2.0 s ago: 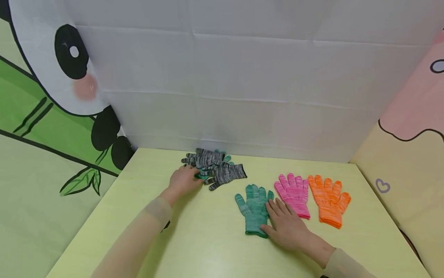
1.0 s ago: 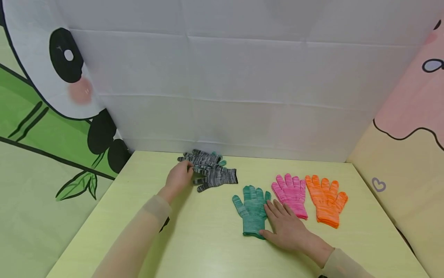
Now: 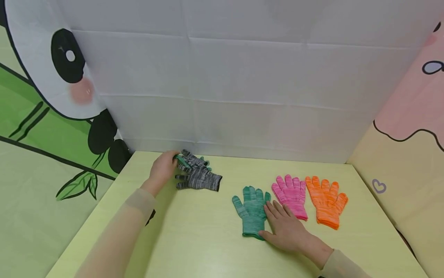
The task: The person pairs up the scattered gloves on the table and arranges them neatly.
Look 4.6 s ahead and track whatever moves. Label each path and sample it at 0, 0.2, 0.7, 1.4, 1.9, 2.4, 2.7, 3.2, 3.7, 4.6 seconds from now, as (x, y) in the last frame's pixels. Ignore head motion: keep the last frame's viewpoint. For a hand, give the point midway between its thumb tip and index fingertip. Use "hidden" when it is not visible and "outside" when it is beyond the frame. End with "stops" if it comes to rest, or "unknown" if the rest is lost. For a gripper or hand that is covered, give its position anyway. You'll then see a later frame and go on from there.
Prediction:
green knit glove: (184, 162) (177, 157) (176, 155) (176, 144) (187, 165) (203, 194) (203, 204) (209, 197) (206, 198) (203, 202)
black and gray knit glove: (200, 180) (192, 175) (188, 171) (199, 177) stops
black and gray knit glove: (193, 161) (188, 162) (183, 159) (170, 165) stops
left hand: (173, 156) (166, 150) (169, 142) (164, 132) (178, 152) (201, 199) (203, 210) (205, 207) (186, 201) (195, 200)

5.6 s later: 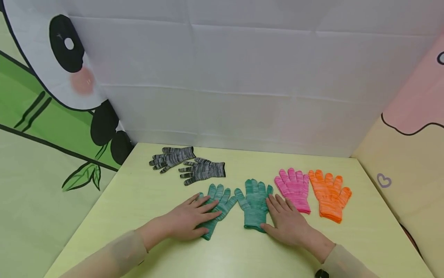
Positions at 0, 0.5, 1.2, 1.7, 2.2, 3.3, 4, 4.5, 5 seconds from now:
green knit glove: (216, 207) (215, 205) (214, 201) (211, 203) (212, 203) (209, 208) (209, 200) (227, 190) (253, 194)
green knit glove: (255, 204) (254, 206) (257, 217) stops

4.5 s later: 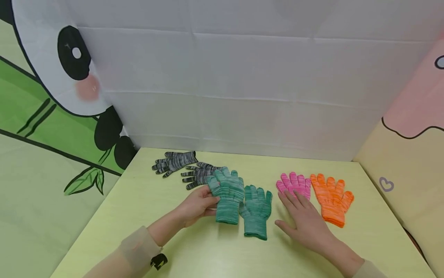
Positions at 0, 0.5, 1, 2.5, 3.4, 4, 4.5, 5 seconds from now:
green knit glove: (228, 194) (254, 197) (257, 205) stops
left hand: (216, 193) (241, 196) (246, 203) (236, 199) (248, 230) (248, 237) stops
right hand: (270, 207) (279, 208) (279, 210) (276, 212) (268, 203) (267, 190) stops

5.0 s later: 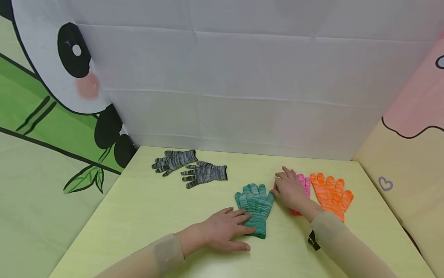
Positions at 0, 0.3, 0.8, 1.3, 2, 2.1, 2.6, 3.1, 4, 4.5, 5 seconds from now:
right hand: (267, 192) (264, 187) (254, 186) (258, 186) (258, 180) (258, 178) (245, 182) (245, 184) (253, 172) (257, 198) (256, 217)

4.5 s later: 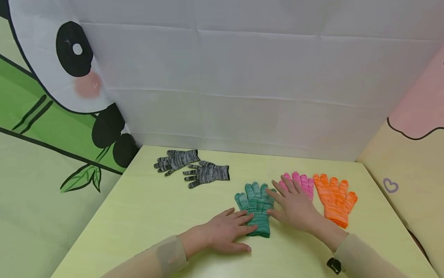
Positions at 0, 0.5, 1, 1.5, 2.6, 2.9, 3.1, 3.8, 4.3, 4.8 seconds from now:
right hand: (261, 200) (259, 219) (258, 219) unknown

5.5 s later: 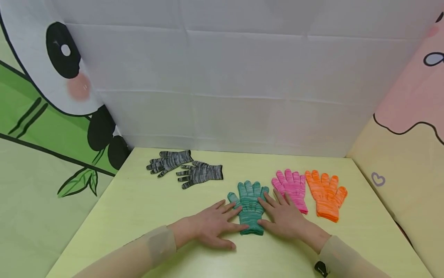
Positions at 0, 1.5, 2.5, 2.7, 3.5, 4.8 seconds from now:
green knit glove: (250, 205) (251, 199) (256, 187) stops
black and gray knit glove: (201, 174) (201, 174) (201, 174) (201, 174) (201, 174) (204, 184)
left hand: (235, 235) (241, 225) (239, 204) (224, 200) (185, 203) (179, 204)

